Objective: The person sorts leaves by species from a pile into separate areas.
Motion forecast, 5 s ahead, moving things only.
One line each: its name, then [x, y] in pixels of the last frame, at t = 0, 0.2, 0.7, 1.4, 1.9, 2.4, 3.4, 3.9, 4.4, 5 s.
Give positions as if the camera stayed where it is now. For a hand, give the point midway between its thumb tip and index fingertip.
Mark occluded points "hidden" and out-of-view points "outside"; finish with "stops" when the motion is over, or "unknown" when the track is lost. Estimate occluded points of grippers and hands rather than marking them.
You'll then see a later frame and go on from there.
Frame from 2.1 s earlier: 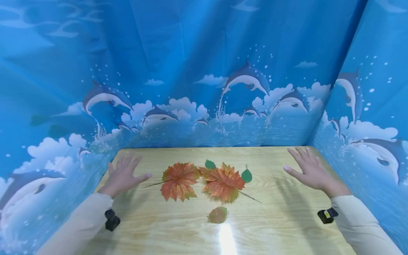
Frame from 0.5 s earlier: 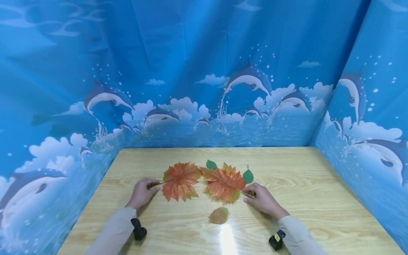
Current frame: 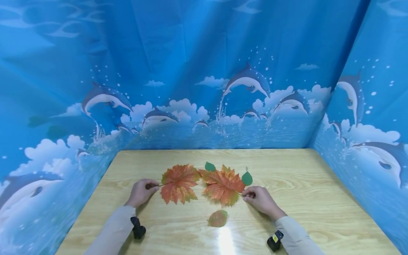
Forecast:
large orange-red maple leaf: [179, 183] [179, 183] [179, 181] [177, 182] [153, 168] [142, 174] stops
large orange-red maple leaf: [222, 185] [223, 185] [223, 185] [223, 185] [222, 186] [222, 185] [222, 185] [221, 175] [194, 159] [172, 152]
left hand: [157, 186] [157, 186] [157, 186] [154, 185] [133, 181] [128, 192] [132, 193] stops
right hand: [243, 197] [243, 197] [243, 197] [243, 197] [243, 197] [243, 198] [243, 197] [241, 188] [210, 177] [180, 172]

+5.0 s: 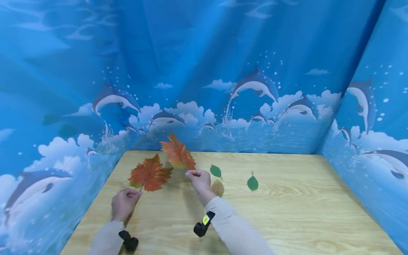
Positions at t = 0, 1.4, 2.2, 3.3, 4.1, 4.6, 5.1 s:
large orange-red maple leaf: [178, 154] [172, 174] stops
right hand: [186, 174] [164, 195] [163, 197] [171, 190] [227, 197] [229, 217] [229, 218]

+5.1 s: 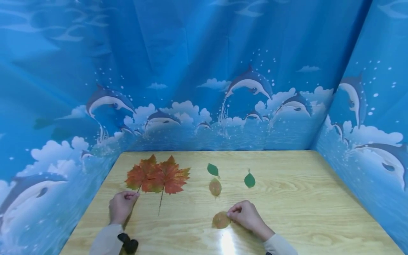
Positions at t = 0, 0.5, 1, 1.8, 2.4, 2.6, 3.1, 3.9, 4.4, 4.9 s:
small brown oval leaf: [221, 220] [221, 220] [221, 219] [222, 219] [222, 219] [221, 219] [221, 219] [228, 189] stops
left hand: [135, 196] [133, 193] [171, 174] [211, 183] stops
right hand: [227, 216] [227, 216] [227, 216] [227, 215] [227, 215] [227, 215] [227, 215] [235, 188] stops

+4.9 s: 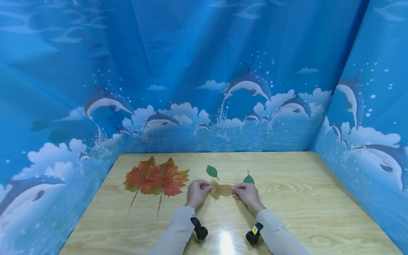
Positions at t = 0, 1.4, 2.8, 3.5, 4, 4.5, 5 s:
left hand: [210, 186] [211, 187] [211, 187] [210, 187] [211, 187] [209, 178] [219, 178]
right hand: [232, 189] [246, 174] [249, 178] stops

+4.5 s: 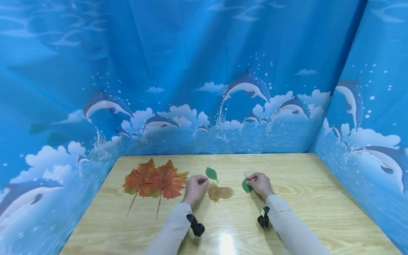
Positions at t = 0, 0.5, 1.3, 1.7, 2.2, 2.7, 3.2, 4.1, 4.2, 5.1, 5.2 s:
small rounded green leaf: [247, 186] [247, 185] [246, 185] [246, 185] [247, 185] [247, 185] [246, 185] [268, 184] [273, 189] [275, 195] [274, 196]
small pointed green leaf: [211, 174] [211, 174] [212, 173] [216, 171] [222, 173] [223, 173] [223, 173] [223, 173] [223, 173] [222, 172] [222, 167]
left hand: [208, 180] [219, 180] [218, 181] [217, 181] [216, 180] [216, 180] [215, 179] [215, 180] [215, 180] [214, 177] [215, 173]
right hand: [247, 181] [248, 182] [248, 182] [248, 182] [248, 182] [248, 182] [248, 182] [270, 181] [274, 185] [276, 192] [277, 192]

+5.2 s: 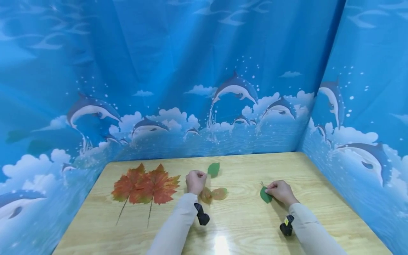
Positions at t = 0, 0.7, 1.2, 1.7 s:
small pointed green leaf: [214, 169] [258, 188] [256, 196] [257, 196]
left hand: [207, 175] [247, 195] [248, 204] [249, 204]

